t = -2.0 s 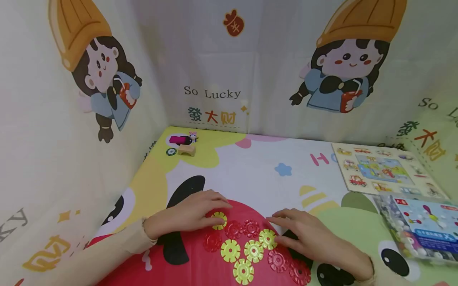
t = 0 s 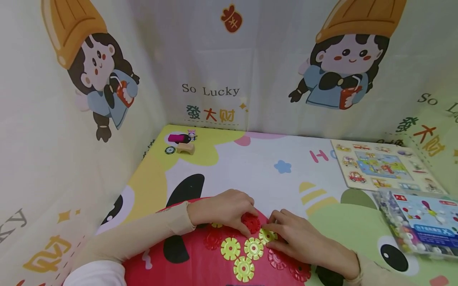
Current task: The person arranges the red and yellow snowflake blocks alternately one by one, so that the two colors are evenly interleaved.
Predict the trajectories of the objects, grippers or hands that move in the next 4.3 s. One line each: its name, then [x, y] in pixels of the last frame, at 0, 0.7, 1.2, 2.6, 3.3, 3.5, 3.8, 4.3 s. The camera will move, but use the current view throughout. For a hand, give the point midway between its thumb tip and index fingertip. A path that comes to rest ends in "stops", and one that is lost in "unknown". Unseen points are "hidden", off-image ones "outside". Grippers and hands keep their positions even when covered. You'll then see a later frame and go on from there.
red snowflake block: [250, 224] [208, 176] [201, 172] [201, 172] [201, 173] [201, 173] [203, 172] [207, 172]
yellow snowflake block: [268, 235] [267, 234] [264, 230] [216, 173] stops
left hand: [254, 232] [210, 180] [203, 175] [203, 175] [203, 175] [204, 175] [211, 176] [219, 177]
right hand: [265, 245] [264, 243] [260, 238] [212, 177] [212, 177] [217, 184] [226, 217] [233, 234]

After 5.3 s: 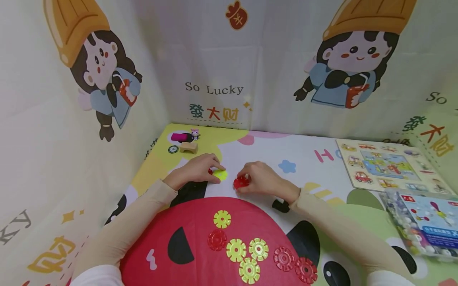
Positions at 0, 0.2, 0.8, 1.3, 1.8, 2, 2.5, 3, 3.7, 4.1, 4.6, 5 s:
red snowflake block: [241, 183] [235, 173] [235, 174] [239, 174] stops
yellow snowflake block: [222, 218] [222, 218] [222, 218] [222, 218] [228, 223] [228, 226] [232, 229] [239, 213] [249, 178] stops
left hand: [222, 177] [221, 177] [222, 177] [235, 177] [235, 177] [235, 177] [236, 177] [235, 177] [236, 177] [237, 176] [251, 179] [251, 180]
right hand: [237, 187] [232, 177] [231, 178] [221, 222] [225, 231] [224, 236] [228, 239] [235, 222] [247, 181] [246, 180] [215, 252] [211, 248]

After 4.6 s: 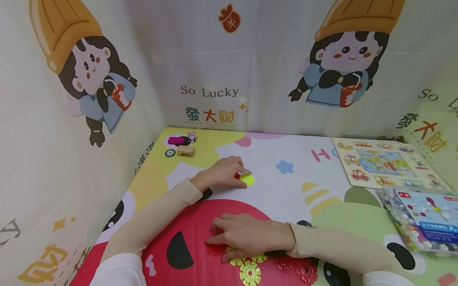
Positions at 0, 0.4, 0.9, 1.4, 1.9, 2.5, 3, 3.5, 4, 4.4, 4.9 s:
red snowflake block: [214, 247] [209, 247] [210, 248] [211, 248] [212, 255] [238, 219] [262, 181] stops
yellow snowflake block: [237, 261] [237, 261] [237, 261] [237, 261] [237, 261] [237, 261] [237, 261] [237, 261] [237, 252] stops
left hand: [248, 181] [248, 182] [248, 182] [248, 183] [248, 182] [248, 182] [248, 182] [249, 182] [264, 184] stops
right hand: [213, 257] [209, 252] [210, 255] [211, 253] [209, 265] [235, 224] [261, 184] [257, 187] [233, 259] stops

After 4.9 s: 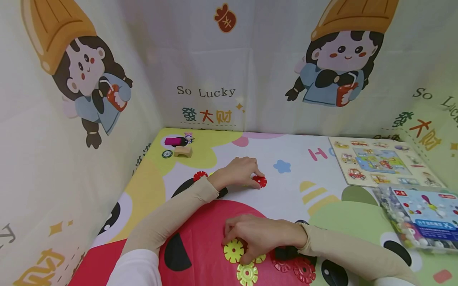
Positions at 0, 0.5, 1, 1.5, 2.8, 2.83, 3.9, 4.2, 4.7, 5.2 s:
yellow snowflake block: [233, 250] [255, 218] [275, 184] stops
yellow snowflake block: [247, 273] [247, 273] [247, 273] [247, 273] [247, 273] [247, 273] [249, 269] [249, 250] [255, 229] [256, 227]
left hand: [263, 184] [263, 184] [263, 184] [263, 184] [276, 186] stops
right hand: [229, 262] [252, 225] [272, 188] [273, 186] [251, 261] [251, 262] [242, 281] [244, 260] [248, 237] [264, 235]

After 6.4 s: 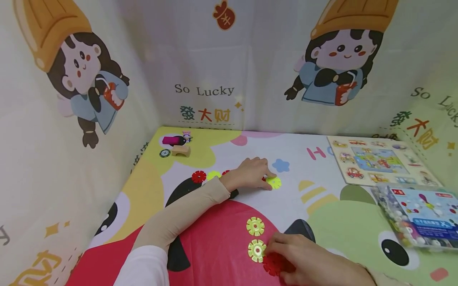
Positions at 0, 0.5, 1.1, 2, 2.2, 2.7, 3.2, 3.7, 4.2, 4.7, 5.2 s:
yellow snowflake block: [255, 226] [255, 226] [255, 226] [255, 226] [255, 226] [253, 225] [257, 230] [267, 223] [308, 186] stops
red snowflake block: [275, 263] [276, 262] [290, 183] [289, 184] [290, 184] [290, 184] [290, 184] [290, 184] [290, 184] [290, 184] hidden
left hand: [275, 184] [275, 184] [274, 185] [276, 185] [287, 186] [296, 189] [296, 189] [296, 189] [296, 189] [296, 189] [307, 191]
right hand: [268, 273] [268, 272] [288, 189] [286, 190] [268, 218] [249, 233] [254, 237] [264, 230] [305, 190] [303, 190] [271, 254]

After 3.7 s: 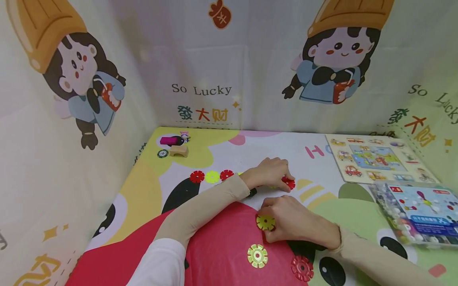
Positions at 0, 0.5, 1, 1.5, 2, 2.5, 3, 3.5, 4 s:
yellow snowflake block: [266, 222] [306, 185] stops
left hand: [294, 187] [294, 187] [294, 188] [305, 189] stops
right hand: [263, 228] [303, 188] [301, 189] [269, 252] [264, 266] [265, 270] [300, 274] [300, 276] [299, 278]

